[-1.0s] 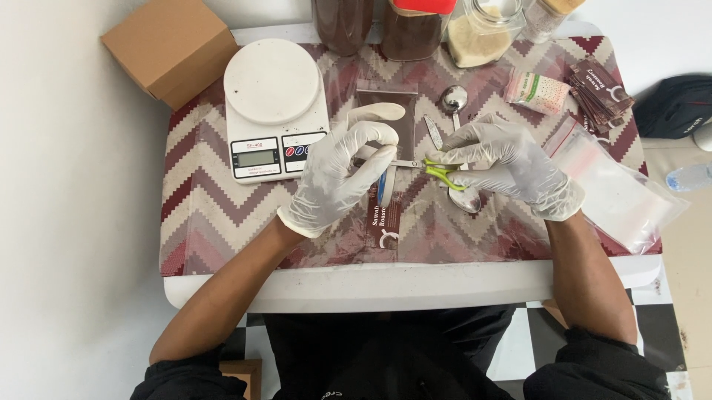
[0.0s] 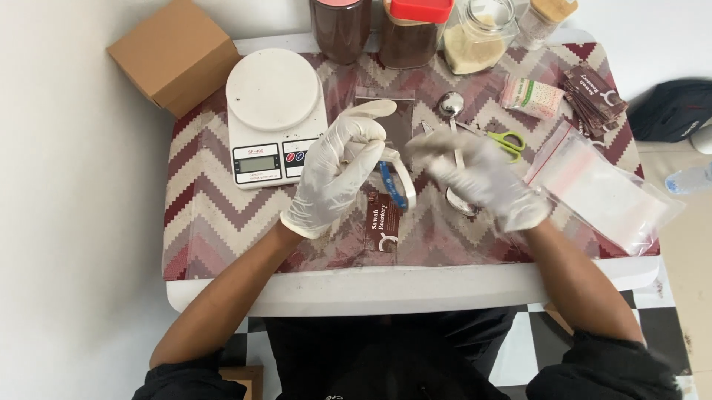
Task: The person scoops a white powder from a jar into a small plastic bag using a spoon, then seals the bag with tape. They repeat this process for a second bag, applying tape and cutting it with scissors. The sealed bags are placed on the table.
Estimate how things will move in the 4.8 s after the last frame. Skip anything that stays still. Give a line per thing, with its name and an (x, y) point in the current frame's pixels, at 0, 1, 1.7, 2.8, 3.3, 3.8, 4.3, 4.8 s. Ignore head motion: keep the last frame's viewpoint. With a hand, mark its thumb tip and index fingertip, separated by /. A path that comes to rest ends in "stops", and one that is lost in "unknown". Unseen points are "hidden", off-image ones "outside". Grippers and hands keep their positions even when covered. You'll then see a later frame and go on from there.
tape roll with blue core: (397, 183) (445, 126) (471, 141) stops
maroon Sawah Roastery label card: (382, 223) (382, 223) (381, 217) (405, 184) (405, 189) (412, 199) (422, 197) (387, 215)
left hand: (385, 147)/(388, 139) (348, 125)/(355, 120) (360, 131)/(365, 130) (389, 157)/(388, 148) (392, 161)/(392, 152) (397, 164)/(397, 156) (380, 138)/(375, 119) (374, 208)/(374, 178)
right hand: (419, 162)/(411, 141) (430, 147)/(435, 143) (379, 241)/(389, 181) (392, 186)/(381, 165) (396, 190)/(385, 175) (394, 187)/(390, 177) (402, 175)/(405, 163) (455, 116)/(461, 116)

